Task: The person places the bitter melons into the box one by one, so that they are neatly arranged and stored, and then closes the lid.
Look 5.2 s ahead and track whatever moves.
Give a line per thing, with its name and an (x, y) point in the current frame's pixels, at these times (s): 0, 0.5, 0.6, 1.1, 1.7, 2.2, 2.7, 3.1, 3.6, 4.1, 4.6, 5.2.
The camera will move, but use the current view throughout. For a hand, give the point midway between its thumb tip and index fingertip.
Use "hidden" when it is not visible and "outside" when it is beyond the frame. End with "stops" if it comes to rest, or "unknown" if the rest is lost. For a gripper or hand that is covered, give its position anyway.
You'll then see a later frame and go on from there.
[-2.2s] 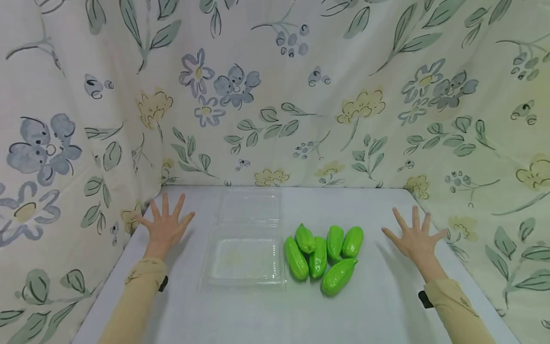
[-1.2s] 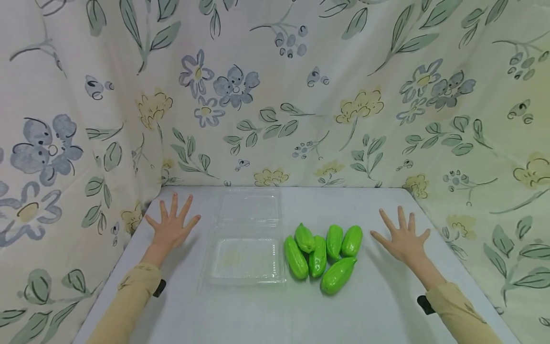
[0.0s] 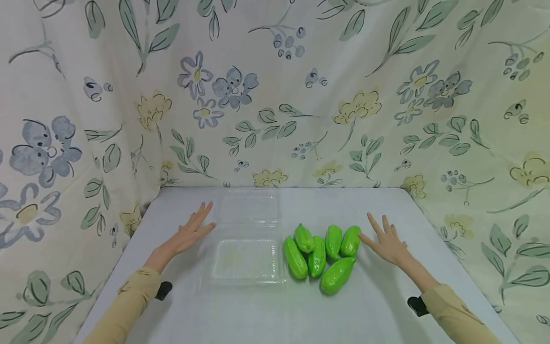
right hand: (366, 224) (361, 223) (361, 223) (361, 228) (358, 233) (357, 233) (357, 233) (356, 233) (357, 234) (361, 230) (363, 229) (358, 222)

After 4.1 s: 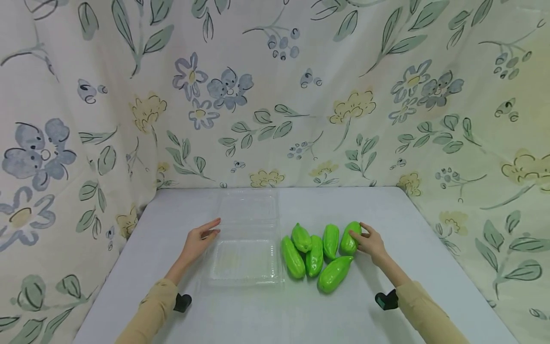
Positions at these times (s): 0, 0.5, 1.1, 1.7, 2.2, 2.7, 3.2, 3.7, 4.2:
short green bitter melon: (351, 238) (354, 236) (349, 230) (336, 223) (317, 226) (303, 232) (292, 239) (275, 245) (256, 250)
right hand: (357, 229) (360, 227) (354, 221) (341, 213) (323, 215) (307, 220) (295, 227) (277, 234) (258, 239)

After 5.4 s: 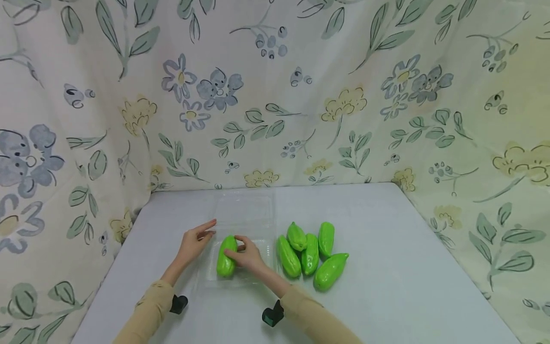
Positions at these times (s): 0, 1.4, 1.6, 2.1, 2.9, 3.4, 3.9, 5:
short green bitter melon: (227, 257) (214, 259) stops
right hand: (228, 246) (213, 249) (213, 249) (213, 249) (215, 249) (217, 249) (219, 253) (228, 250)

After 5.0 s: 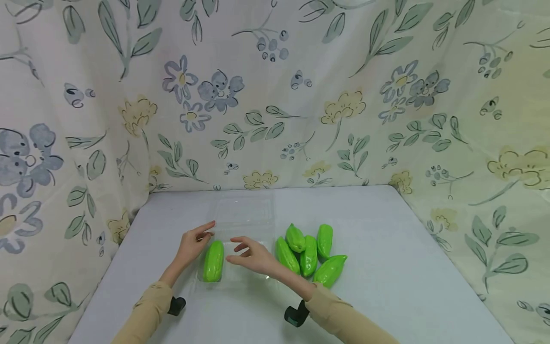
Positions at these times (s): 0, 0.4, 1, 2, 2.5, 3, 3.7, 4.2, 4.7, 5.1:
right hand: (227, 251) (242, 246) (271, 231) (323, 240) (339, 248) (334, 260) stops

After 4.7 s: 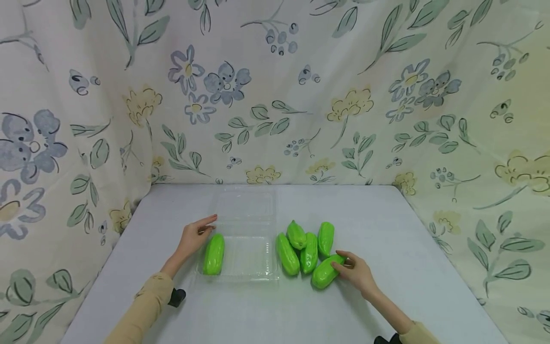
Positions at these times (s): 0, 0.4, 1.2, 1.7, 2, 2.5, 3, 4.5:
pointed green bitter melon: (328, 271) (328, 273) (332, 270) (332, 265) (327, 261) (316, 260) (308, 257) (264, 249)
right hand: (335, 261) (336, 262) (340, 258) (340, 252) (336, 249) (325, 249) (315, 245) (272, 238)

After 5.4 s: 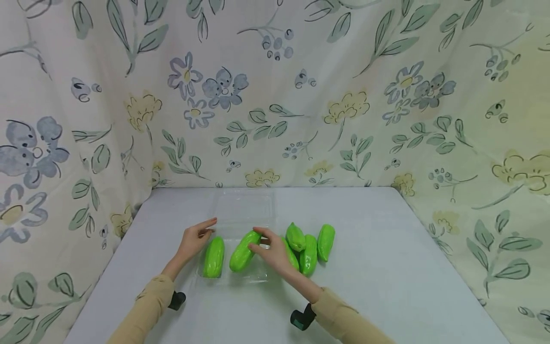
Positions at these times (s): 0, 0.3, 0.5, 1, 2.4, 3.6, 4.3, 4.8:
pointed green bitter melon: (245, 250) (241, 252) (238, 253) (237, 257) (231, 257) stops
right hand: (250, 238) (245, 240) (242, 240) (240, 243) (230, 246) stops

